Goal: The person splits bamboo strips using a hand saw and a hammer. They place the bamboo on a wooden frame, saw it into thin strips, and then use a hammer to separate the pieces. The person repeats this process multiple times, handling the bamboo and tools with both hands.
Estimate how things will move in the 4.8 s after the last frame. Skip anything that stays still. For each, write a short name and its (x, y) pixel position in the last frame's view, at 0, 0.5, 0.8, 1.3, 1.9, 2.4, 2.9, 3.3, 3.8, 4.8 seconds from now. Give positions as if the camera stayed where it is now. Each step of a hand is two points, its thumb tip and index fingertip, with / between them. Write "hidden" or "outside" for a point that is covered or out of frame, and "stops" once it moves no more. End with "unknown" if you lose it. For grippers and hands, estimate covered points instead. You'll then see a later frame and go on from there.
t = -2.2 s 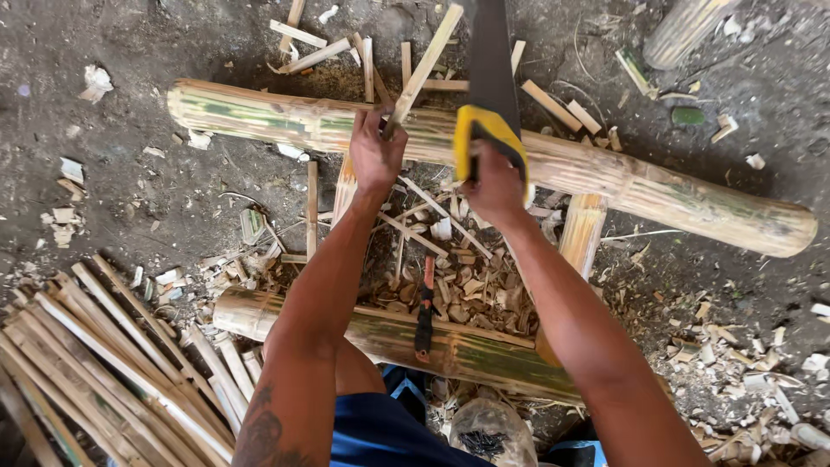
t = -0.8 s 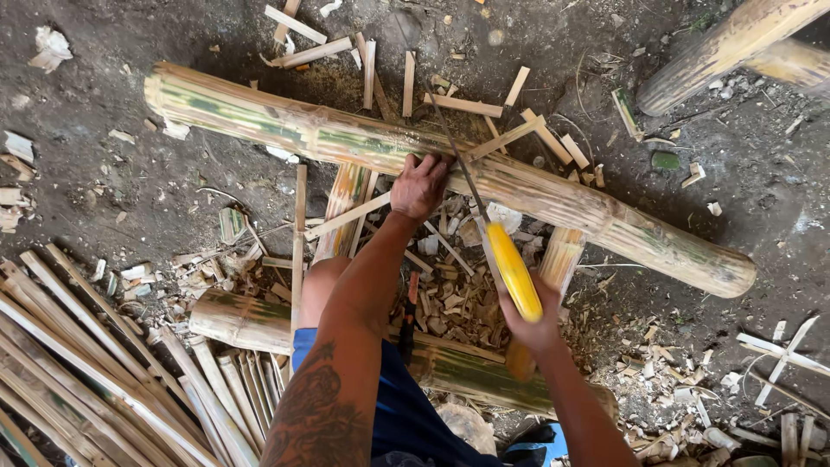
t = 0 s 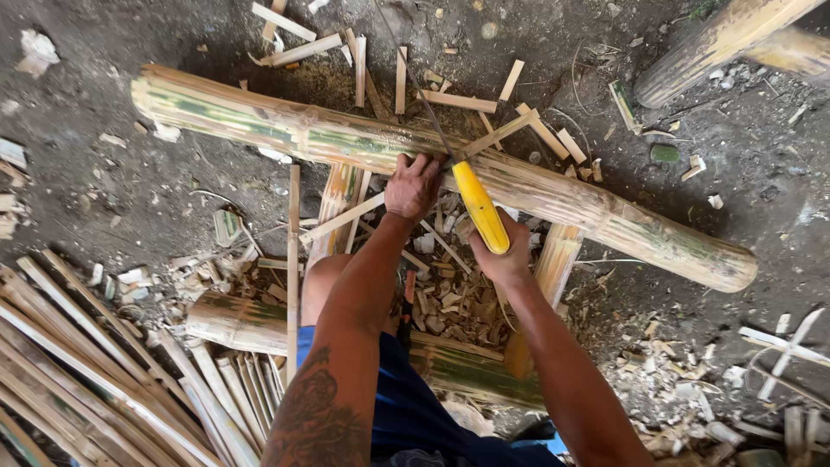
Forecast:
hand saw with yellow handle: (458, 163) (468, 182) (479, 204) (474, 194) (496, 240) (509, 263) (495, 209) (491, 220) (492, 249) (477, 187)
thin bamboo strip: (420, 178) (423, 177) (423, 176) (419, 168) (419, 165) (416, 167) (372, 199) (383, 197) (372, 196) (363, 192)
left hand: (444, 177)/(445, 159) (442, 175)/(441, 157) (443, 171)/(442, 152) (440, 171)/(434, 151) (438, 168)/(433, 148) (438, 167)/(437, 148) (443, 159)/(430, 142) (422, 169)/(408, 176) (428, 154)/(399, 174) (420, 154)/(399, 177)
right hand: (479, 244)/(482, 243) (487, 263)/(492, 257) (493, 271)/(497, 269) (494, 275)/(499, 270) (511, 302)/(514, 291) (509, 294)/(512, 288) (507, 267)/(507, 258) (505, 280)/(504, 270) (505, 305)/(506, 301) (493, 258)/(494, 253)

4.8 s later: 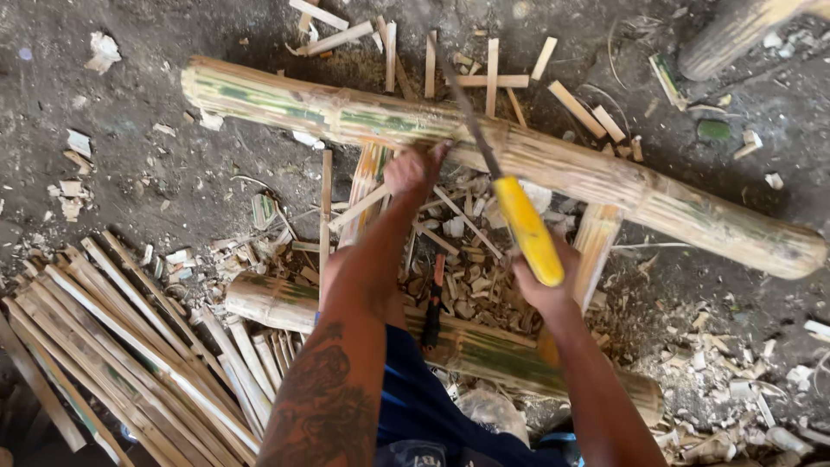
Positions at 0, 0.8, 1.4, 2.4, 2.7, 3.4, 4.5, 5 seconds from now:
hand saw with yellow handle: (501, 180) (499, 218) (525, 270) (490, 187) (497, 181) (500, 264) (564, 145) (591, 161)
thin bamboo strip: (389, 187) (397, 189) (394, 191) (381, 190) (412, 165) (430, 140) (417, 178) (372, 295)
left hand: (447, 151)/(425, 173) (420, 176)/(421, 179) (447, 145)/(430, 150) (437, 141)/(428, 143) (409, 174)/(411, 172) (412, 150)/(421, 140) (419, 193)/(419, 171) (364, 325)/(391, 313)
right hand: (514, 252)/(516, 247) (493, 308)/(494, 304) (536, 314)/(535, 310) (500, 247)/(501, 237) (496, 252)/(495, 248) (494, 312)/(496, 305) (542, 230)/(550, 218) (443, 317)/(428, 302)

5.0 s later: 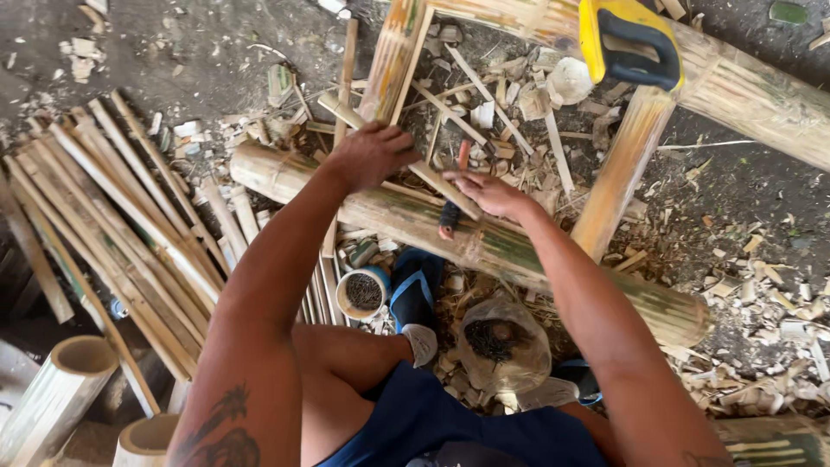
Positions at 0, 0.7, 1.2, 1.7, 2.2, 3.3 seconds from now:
thin bamboo strip: (401, 156) (484, 251) (443, 234) stops
claw hammer with orange and black handle: (456, 188) (572, 242) (532, 245) (532, 257) (513, 259) (508, 268)
left hand: (394, 165)/(424, 153) (482, 258)/(494, 246) (484, 353)/(483, 347) (504, 343)/(504, 334) (402, 232)/(399, 227) (472, 305)/(480, 303)
right hand: (474, 174)/(459, 164) (541, 271)/(550, 265) (523, 293)/(536, 283) (509, 290)/(520, 291) (500, 292)/(510, 299) (502, 307)/(510, 275)

